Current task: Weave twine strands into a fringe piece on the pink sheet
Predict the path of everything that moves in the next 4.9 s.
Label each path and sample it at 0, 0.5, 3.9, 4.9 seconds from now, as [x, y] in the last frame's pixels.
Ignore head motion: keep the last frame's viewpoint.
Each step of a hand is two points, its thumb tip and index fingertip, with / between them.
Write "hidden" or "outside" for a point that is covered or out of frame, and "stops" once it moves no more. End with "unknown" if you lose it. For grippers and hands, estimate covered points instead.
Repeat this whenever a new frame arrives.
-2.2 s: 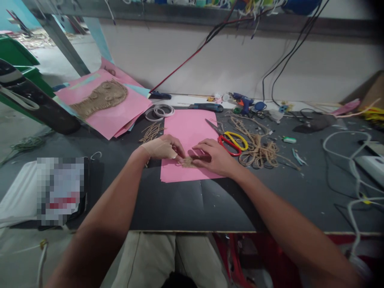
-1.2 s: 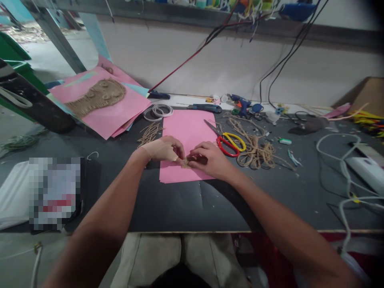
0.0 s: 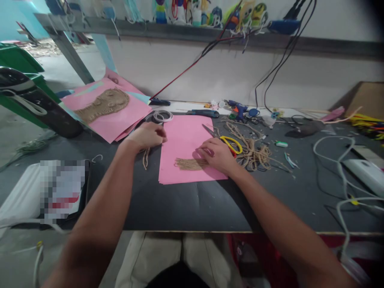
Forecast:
left hand: [166, 141]/[166, 140] [154, 139]/[149, 134] [185, 140]/[187, 141] [180, 141]/[181, 142]
right hand: [199, 150]/[198, 151] [200, 149]/[199, 150] [198, 188]/[197, 182] [195, 147]/[191, 146]

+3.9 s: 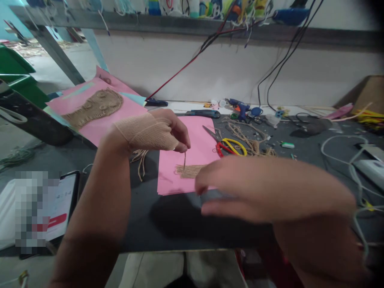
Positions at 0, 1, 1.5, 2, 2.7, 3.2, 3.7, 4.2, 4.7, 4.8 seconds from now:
short jute twine strand: [185, 159] [187, 149] [190, 157] [192, 163] stops
left hand: [185, 149]/[188, 150] [180, 148]/[181, 148] [180, 157]/[182, 158] [179, 162]/[184, 162] [179, 162]/[183, 162] [181, 162]/[182, 160] [179, 162]/[181, 162] [177, 162]/[183, 163] [178, 163]/[182, 165] [181, 163]/[180, 164]
right hand: [203, 210]/[202, 199] [197, 154]/[192, 152] [203, 160]/[198, 158] [203, 163]/[201, 162] [203, 162]/[204, 162] [203, 162]/[203, 161] [204, 161]/[202, 162] [205, 165]/[204, 164] [206, 163]/[204, 164] [207, 162]/[205, 164]

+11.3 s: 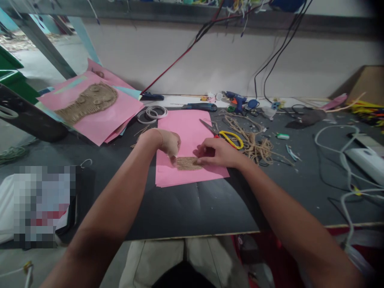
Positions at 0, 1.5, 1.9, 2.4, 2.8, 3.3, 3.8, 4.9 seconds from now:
short jute twine strand: hidden hidden hidden hidden [174, 131] [194, 147] [191, 154] [189, 155]
left hand: [174, 167]/[174, 155] [149, 146]/[142, 144] [140, 143]/[140, 143] [139, 134]/[140, 133] [167, 136]/[168, 135] [188, 150]/[189, 150] [181, 153]/[184, 154] [179, 153]/[178, 154]
right hand: [198, 162]/[202, 155] [201, 155]/[203, 155] [201, 155]/[202, 155] [201, 155]/[202, 155] [201, 155]/[202, 154] [199, 149]/[200, 145] [199, 151]/[199, 152] [198, 155]/[199, 154]

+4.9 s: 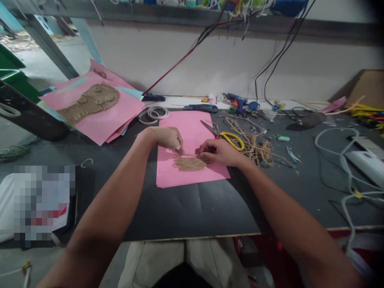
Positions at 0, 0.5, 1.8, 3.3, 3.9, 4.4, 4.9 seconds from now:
right hand: [199, 156]/[200, 155] [199, 158]/[198, 155] [201, 158]/[199, 157] [193, 165]/[187, 158] [193, 165]/[186, 159] [194, 163]/[187, 158] [197, 154]/[198, 154]

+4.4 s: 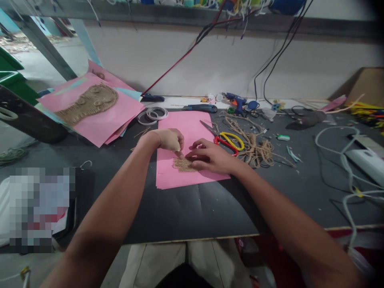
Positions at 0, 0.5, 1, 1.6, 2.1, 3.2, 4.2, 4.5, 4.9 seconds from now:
left hand: [180, 158]/[180, 151] [184, 158]/[180, 151] [187, 158]/[182, 150] [195, 157]/[190, 150] [194, 158]/[190, 151] [178, 158]/[178, 150] [184, 158]/[179, 150] [183, 158]/[180, 151] [179, 150]/[175, 147]
right hand: [194, 164]/[187, 158] [197, 155]/[197, 155] [201, 150]/[199, 150] [204, 158]/[202, 156] [206, 157]/[203, 158] [195, 156]/[196, 152] stops

